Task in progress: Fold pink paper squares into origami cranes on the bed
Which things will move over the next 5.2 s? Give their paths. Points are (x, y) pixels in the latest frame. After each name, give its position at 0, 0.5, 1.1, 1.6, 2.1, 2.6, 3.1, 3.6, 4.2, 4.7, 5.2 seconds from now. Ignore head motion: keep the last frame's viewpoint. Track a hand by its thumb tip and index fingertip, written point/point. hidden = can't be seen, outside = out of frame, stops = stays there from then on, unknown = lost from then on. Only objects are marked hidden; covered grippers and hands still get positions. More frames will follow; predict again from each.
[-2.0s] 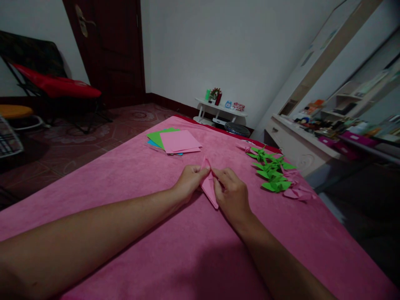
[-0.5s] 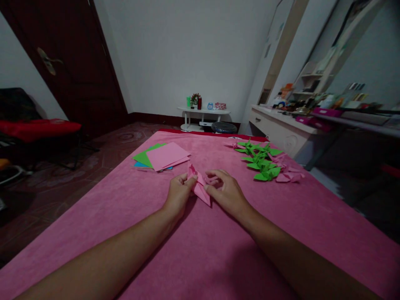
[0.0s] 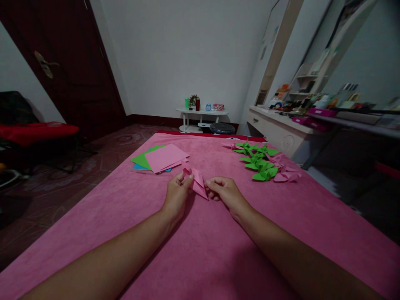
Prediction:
partly folded pink paper crane: (198, 183) (197, 181) (198, 178) (197, 180) (196, 180) (195, 178) (192, 180) (190, 180) (189, 181) (193, 179) (191, 177)
left hand: (197, 175)/(197, 176) (198, 178)/(193, 176) (202, 180)/(198, 177) (204, 184)/(200, 182) (206, 185)/(202, 181) (205, 184)/(201, 182) (201, 181)/(196, 184) (199, 180)/(195, 184) (200, 181)/(196, 183) (202, 178)/(202, 182) (194, 174)/(190, 174)
right hand: (206, 182)/(206, 189) (210, 187)/(206, 185) (211, 184)/(207, 179) (209, 186)/(208, 188) (210, 186)/(204, 182) (208, 188)/(202, 185) (206, 189)/(199, 185) (204, 189)/(198, 185) (204, 190)/(197, 184) (207, 188)/(203, 189) (206, 186)/(207, 183)

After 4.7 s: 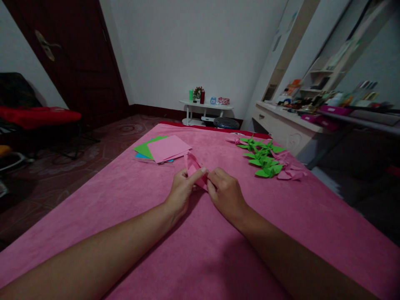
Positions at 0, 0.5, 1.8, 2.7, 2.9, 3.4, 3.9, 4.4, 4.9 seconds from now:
partly folded pink paper crane: (196, 171) (194, 168) (194, 170) (200, 180) (202, 183) (205, 180) (223, 165) stops
left hand: (207, 169)/(205, 174) (198, 166)/(193, 165) (196, 166)/(193, 167) (208, 180)/(204, 172) (209, 185)/(205, 169) (209, 187)/(208, 165) (211, 171)/(206, 168) (212, 177)/(211, 173) (210, 175)/(210, 178)
right hand: (210, 180)/(205, 182) (209, 178)/(210, 176) (210, 177)/(213, 181) (205, 176)/(206, 181) (205, 179)/(209, 185) (207, 178)/(210, 184) (225, 162)/(229, 171) (221, 165)/(220, 173) (219, 167)/(219, 174)

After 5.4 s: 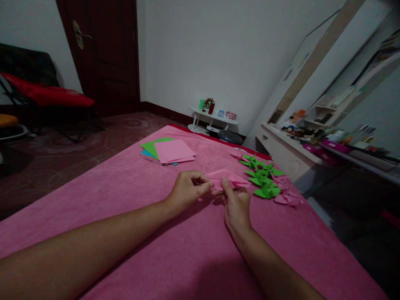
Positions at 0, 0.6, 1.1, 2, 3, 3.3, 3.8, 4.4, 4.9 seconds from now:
partly folded pink paper crane: (224, 178) (225, 179) (228, 180) (227, 179) (230, 184) stops
left hand: (214, 184)/(211, 189) (213, 183)/(210, 188) (215, 182)/(213, 188) (211, 181)/(210, 187) (210, 183)/(209, 187) (211, 183)/(211, 186) (206, 183)/(211, 184) (202, 181)/(207, 183) (222, 188)/(217, 183)

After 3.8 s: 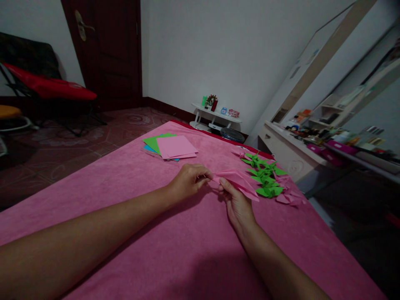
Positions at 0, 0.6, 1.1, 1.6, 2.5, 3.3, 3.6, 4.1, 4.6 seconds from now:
partly folded pink paper crane: (233, 181) (234, 181) (234, 182) (234, 184) (234, 184) (215, 185) (212, 190) (209, 191) (207, 189)
left hand: (208, 180)/(213, 181) (204, 177)/(209, 180) (225, 185)/(220, 180) (220, 181)/(219, 185) (217, 177)/(210, 186) (220, 181)/(216, 183) (218, 186)/(211, 167) (214, 181)/(211, 179) (214, 180)/(209, 176)
right hand: (222, 180)/(222, 182) (222, 180)/(222, 183) (222, 179)/(221, 181) (221, 180)/(219, 183) (220, 181)/(219, 185) (215, 184)/(216, 189) (212, 193)/(213, 195) (208, 190)/(207, 191) (212, 184)/(212, 197)

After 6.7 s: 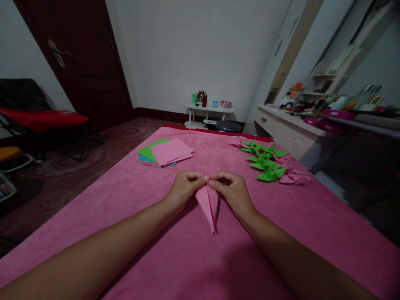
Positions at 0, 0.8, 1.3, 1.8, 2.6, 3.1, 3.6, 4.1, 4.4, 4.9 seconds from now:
partly folded pink paper crane: (208, 202) (210, 203) (210, 204) (212, 208) (211, 210) (207, 217) (206, 218) (205, 213) (204, 216) (205, 221)
left hand: (211, 178)/(209, 184) (214, 182)/(213, 183) (215, 184)/(216, 187) (214, 181)/(207, 195) (214, 183)/(202, 196) (212, 190)/(202, 200) (210, 191)/(209, 201) (212, 184)/(201, 196) (210, 187)/(199, 195) (212, 194)/(207, 204)
right hand: (209, 181)/(211, 180) (213, 181)/(213, 181) (213, 180)/(212, 177) (213, 182)/(213, 178) (213, 184)/(212, 181) (213, 192)/(215, 188) (215, 185)/(214, 189) (214, 185)/(213, 183) (211, 185)/(212, 185) (213, 192)/(216, 190)

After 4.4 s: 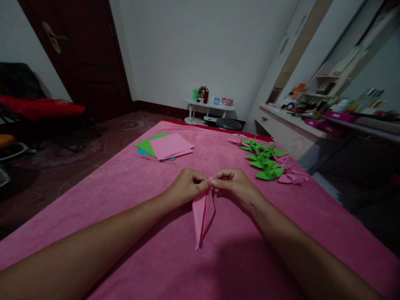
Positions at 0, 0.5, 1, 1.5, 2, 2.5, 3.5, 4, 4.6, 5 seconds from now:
partly folded pink paper crane: (202, 211) (203, 216) (206, 216) (205, 216) (204, 211) (203, 213) (204, 186) (200, 185) (203, 188) (204, 191)
left hand: (210, 183)/(198, 191) (211, 190)/(205, 200) (212, 184)/(205, 194) (217, 184)/(200, 194) (215, 182)/(203, 192) (211, 186)/(201, 195) (198, 163)/(190, 176) (197, 162)/(192, 174) (199, 165)/(195, 176) (201, 167)/(195, 178)

